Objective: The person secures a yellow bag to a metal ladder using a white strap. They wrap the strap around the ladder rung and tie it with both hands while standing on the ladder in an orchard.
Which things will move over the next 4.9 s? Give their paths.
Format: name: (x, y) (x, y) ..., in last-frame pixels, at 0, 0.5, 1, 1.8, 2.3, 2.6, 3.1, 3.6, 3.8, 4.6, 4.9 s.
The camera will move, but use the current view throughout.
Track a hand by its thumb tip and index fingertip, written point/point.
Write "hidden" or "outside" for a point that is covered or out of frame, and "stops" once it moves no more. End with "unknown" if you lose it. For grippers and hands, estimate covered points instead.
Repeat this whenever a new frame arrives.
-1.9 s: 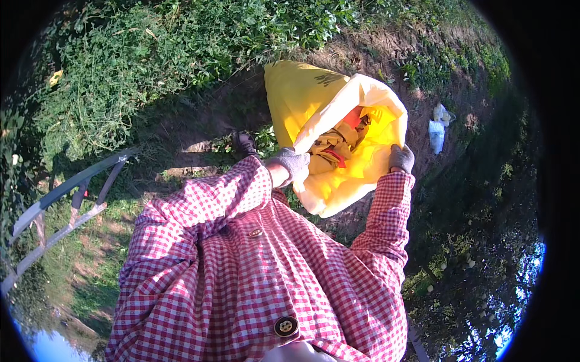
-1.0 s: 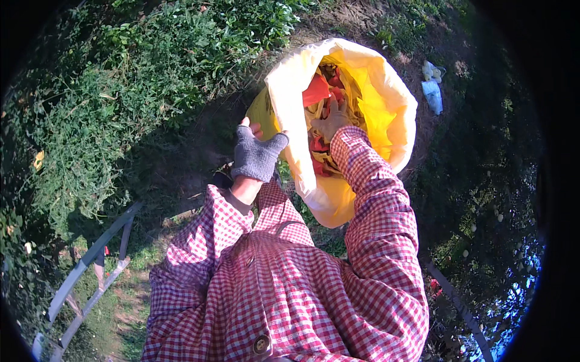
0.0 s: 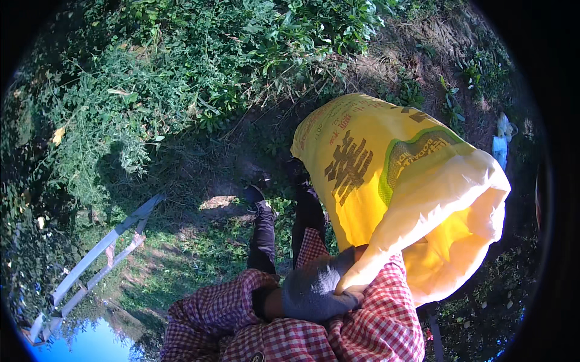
yellow woven sack: (399, 190) (397, 177) (373, 174) (347, 178) stops
metal tripod ladder: (101, 264) (101, 264) (101, 264) (101, 264) (101, 264) (49, 258) (73, 298) (124, 343) (122, 346) (134, 333) (188, 328)
left hand: (356, 293)/(361, 252) (355, 279)/(340, 235) (210, 317)/(201, 298) (155, 324)/(153, 318) (122, 311)/(121, 307) (111, 302)/(110, 297) (88, 295)/(85, 290) (32, 269)/(32, 269) (26, 265)/(25, 265) (28, 287)/(31, 289) (40, 305)/(42, 306)
right hand: (378, 228)/(390, 209) (399, 229)/(396, 212) (403, 277)/(396, 276) (108, 307)/(108, 305) (69, 316)/(61, 310) (63, 311)/(63, 306) (84, 333)/(79, 326) (107, 350)/(103, 345) (108, 350)/(105, 345) (142, 348)/(139, 337) (144, 313)/(144, 305)

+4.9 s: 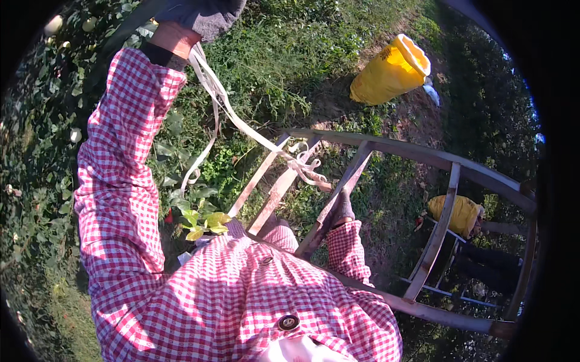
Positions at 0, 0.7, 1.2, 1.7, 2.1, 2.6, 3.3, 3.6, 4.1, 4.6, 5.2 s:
metal tripod ladder: (381, 213) (358, 173) (386, 162) (437, 128) (432, 108) (373, 94) (351, 137) (351, 141) (367, 163) stops
white fabric strap: (258, 138) (258, 138) (258, 138) (258, 138) (258, 138) (258, 138) (258, 138) (258, 138) (301, 193) (331, 167) (356, 208)
left hand: outside outside (228, 86)/(260, 72) (385, 172)/(392, 144) (316, 205)/(316, 195) (237, 248)/(231, 236) (317, 181)/(321, 181) (316, 160)/(309, 164) (301, 153)/(277, 168) (313, 149)/(315, 148) (337, 211)/(335, 206)
right hand: (345, 188)/(331, 189) (362, 182)/(351, 181) (386, 169)/(374, 169) (412, 130)/(403, 133) (397, 113)/(392, 116) (328, 116)/(326, 119) (324, 134)/(318, 137) (322, 139)/(316, 140) (375, 171)/(377, 173) (346, 166)/(342, 166) (362, 180)/(356, 180)

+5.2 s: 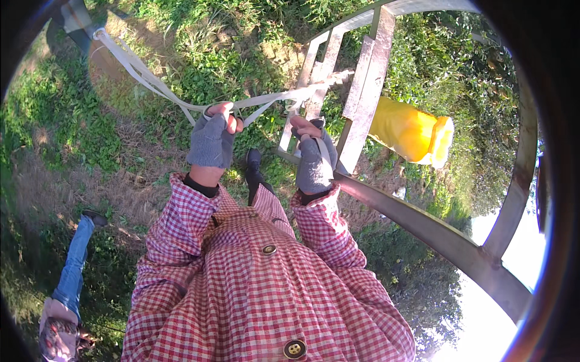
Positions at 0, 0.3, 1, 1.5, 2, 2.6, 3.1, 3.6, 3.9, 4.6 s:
white fabric strap: (240, 104) (264, 99) (301, 96) (301, 99) (297, 93) (297, 84) (304, 79) (302, 80) (302, 83) (310, 77)
left hand: (222, 115)/(231, 107) (273, 178)/(284, 166) (299, 99)/(293, 87) (299, 104)/(296, 100) (299, 94)/(294, 98) (299, 87)/(299, 89) (298, 77)/(302, 82) (297, 85)/(297, 87) (297, 88)/(299, 89) (299, 97)/(304, 82)
right hand: (308, 136)/(301, 127) (315, 108)/(290, 108) (296, 110)/(294, 109) (307, 108)/(307, 106) (317, 120)/(310, 114) (319, 95)/(321, 83) (309, 97)/(313, 98) (308, 93)/(306, 92) (301, 103)/(299, 99) (308, 93)/(304, 92)

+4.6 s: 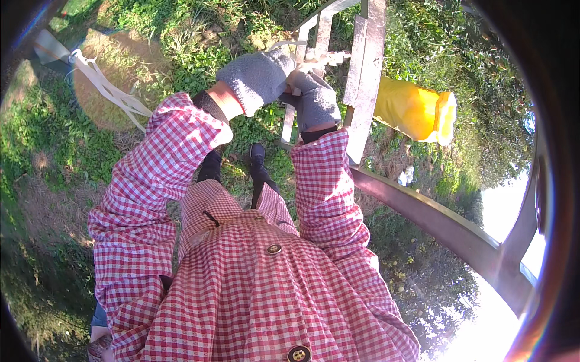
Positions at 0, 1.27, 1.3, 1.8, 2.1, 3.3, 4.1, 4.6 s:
white fabric strap: (301, 65) (290, 63) (289, 60) (283, 69) (285, 67) (275, 72) (245, 47) (256, 91)
left hand: (287, 81)/(290, 64) (273, 51)/(276, 48) (269, 40)/(273, 38) (268, 64)/(273, 63) (266, 59)/(262, 56) (258, 60)/(261, 62) (197, 44)/(203, 46) (198, 63)/(205, 72)
right hand: (297, 76)/(292, 76) (283, 76)/(283, 78) (285, 78)/(282, 80) (290, 87)/(294, 81) (306, 90)/(304, 82) (279, 102)/(283, 100) (248, 69)/(252, 58) (266, 82)/(266, 73)

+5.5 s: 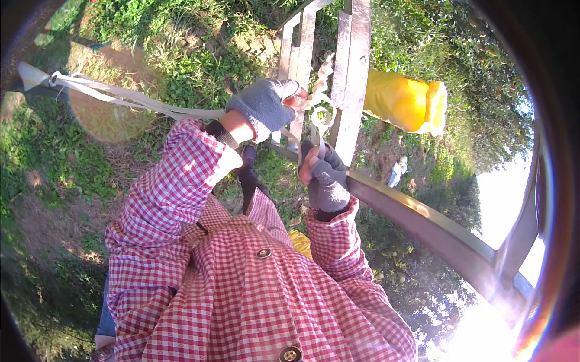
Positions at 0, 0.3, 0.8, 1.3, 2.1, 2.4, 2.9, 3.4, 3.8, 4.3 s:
white fabric strap: (308, 101) (315, 102) (281, 86) (289, 94) (287, 69) (283, 72) (292, 69) (290, 64) (283, 61) (285, 68)
left hand: (293, 107)/(298, 94) (307, 106)/(306, 93) (269, 91)/(266, 81) (284, 101)/(284, 88) (282, 73)/(280, 68) (292, 69)/(280, 60) (290, 70)/(282, 64) (282, 66)/(281, 53) (273, 60)/(280, 52) (275, 73)/(281, 58)
right hand: (318, 154)/(308, 154) (327, 168)/(294, 157) (321, 102)/(321, 88) (304, 97)/(302, 95) (292, 74)/(290, 74) (296, 73)/(295, 68) (297, 77)/(293, 71) (299, 75)/(294, 73) (290, 69)/(286, 66) (291, 83)/(288, 79)

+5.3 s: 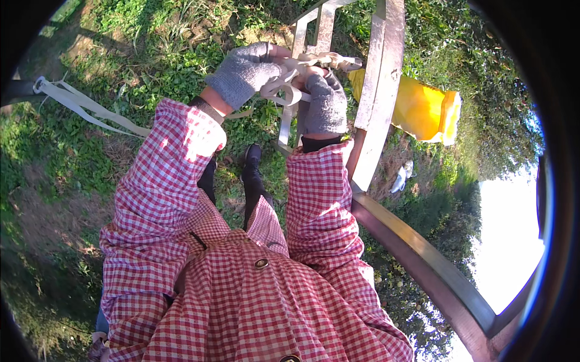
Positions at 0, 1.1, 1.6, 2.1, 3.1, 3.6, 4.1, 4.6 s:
white fabric strap: (288, 72) (300, 95) (282, 67) (308, 66) (320, 83) (312, 78) (288, 82) (285, 97)
left hand: (281, 69)/(289, 59) (283, 97)/(288, 87) (272, 68)/(266, 76) (296, 76)/(292, 65) (312, 76)/(310, 62) (299, 66)/(309, 51) (278, 49)/(281, 43) (257, 72)/(245, 86)
right hand: (310, 71)/(306, 67) (296, 115)/(294, 105) (285, 85)/(288, 73) (306, 75)/(304, 73) (316, 81)/(317, 78) (309, 78)/(318, 73) (311, 81)/(314, 77) (323, 103)/(326, 95)

